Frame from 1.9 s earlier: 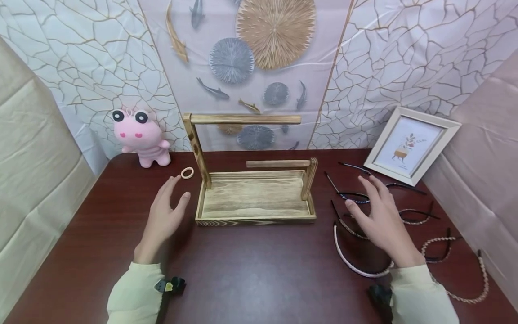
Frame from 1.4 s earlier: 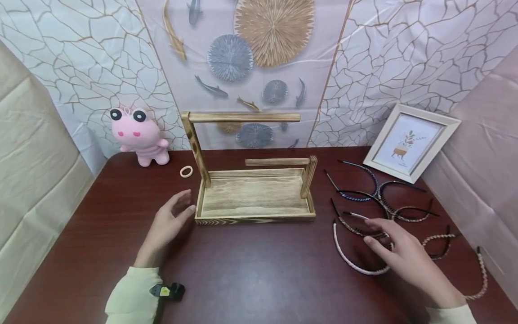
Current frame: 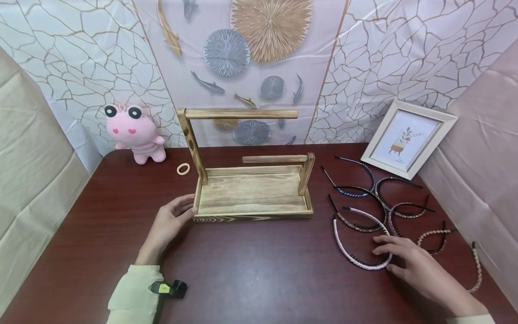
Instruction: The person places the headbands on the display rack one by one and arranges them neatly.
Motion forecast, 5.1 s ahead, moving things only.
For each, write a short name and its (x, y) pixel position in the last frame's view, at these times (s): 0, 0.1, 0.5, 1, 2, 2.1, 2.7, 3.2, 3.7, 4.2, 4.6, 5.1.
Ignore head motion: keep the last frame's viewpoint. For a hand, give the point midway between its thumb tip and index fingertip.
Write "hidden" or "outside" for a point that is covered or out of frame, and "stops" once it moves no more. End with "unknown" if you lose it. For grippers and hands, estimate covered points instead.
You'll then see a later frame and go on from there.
pale pink headband: (360, 265) (360, 265) (359, 264) (359, 264) (357, 246) (357, 242) (356, 226) (355, 214) (355, 203) (358, 192) (361, 176) (355, 154)
right hand: (384, 259) (385, 259) (387, 259) (388, 260) (385, 243) (385, 240) (387, 227) (387, 216) (387, 206) (382, 197) (380, 183) (367, 165)

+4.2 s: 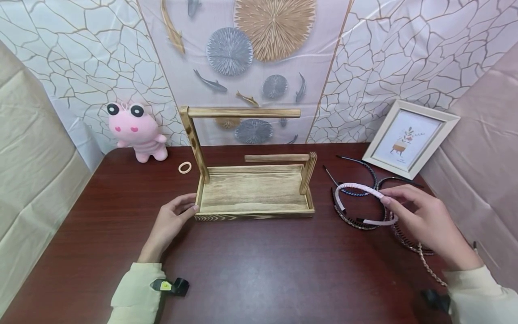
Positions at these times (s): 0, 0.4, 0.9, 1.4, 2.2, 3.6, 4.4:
pale pink headband: (366, 189) (370, 174) (365, 152) (353, 127) (316, 106) (224, 122) (201, 125)
right hand: (385, 196) (382, 183) (370, 164) (356, 135) (320, 114) (233, 121) (211, 123)

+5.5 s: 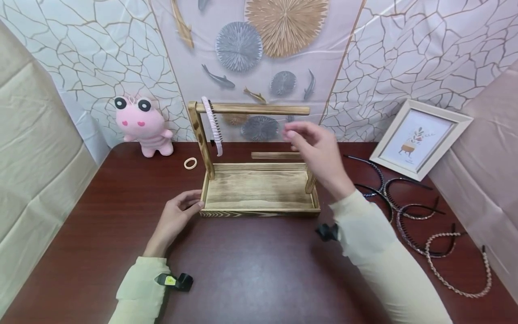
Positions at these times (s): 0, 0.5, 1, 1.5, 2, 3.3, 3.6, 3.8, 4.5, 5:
gold braided headband: (457, 292) (457, 292) (457, 292) (457, 292) (443, 281) (470, 236) (467, 212) (447, 200) (390, 161) (369, 139)
right hand: (289, 131) (377, 186) (429, 236) (446, 269) (444, 283) (479, 242) (479, 222) (462, 208) (403, 169) (374, 146)

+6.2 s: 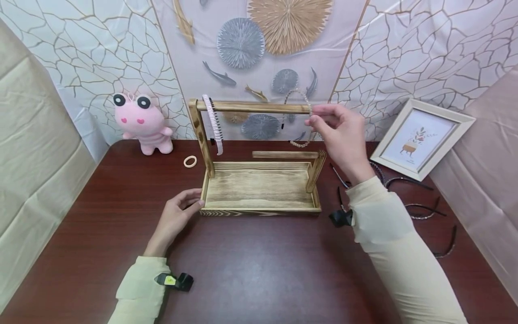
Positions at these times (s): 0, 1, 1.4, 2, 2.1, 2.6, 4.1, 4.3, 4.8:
gold braided headband: (308, 104) (237, 112) (227, 114) (228, 117) (230, 121) stops
purple beaded headband: (444, 254) (444, 254) (444, 254) (444, 254) (444, 254) (444, 254) (444, 254) (444, 254) (415, 247)
right hand: (314, 114) (244, 117) (233, 118) (235, 117) (237, 117) (277, 132) (417, 236) (416, 241) (419, 248)

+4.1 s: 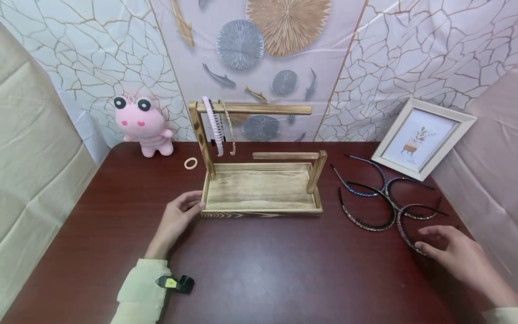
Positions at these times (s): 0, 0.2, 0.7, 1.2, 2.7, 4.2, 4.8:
purple beaded headband: (411, 246) (411, 246) (413, 246) (418, 228) (359, 138) (269, 118) (243, 120)
right hand: (418, 237) (418, 242) (421, 248) (430, 236) (362, 147) (276, 123) (250, 120)

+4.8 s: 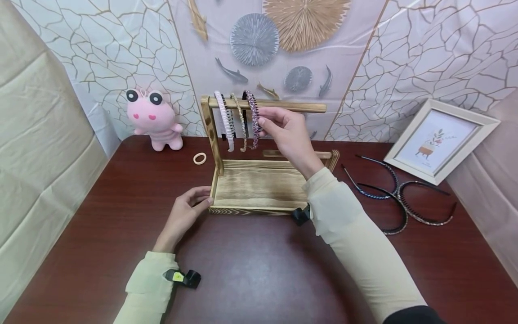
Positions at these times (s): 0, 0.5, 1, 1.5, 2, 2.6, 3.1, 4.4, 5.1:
silver beaded headband: (418, 219) (418, 219) (418, 219) (418, 219) (418, 219) (421, 219) (423, 213) (392, 143) (338, 116)
right hand: (263, 117) (263, 117) (284, 121) (360, 147) (408, 191) (423, 215) (430, 216) (380, 153) (333, 130)

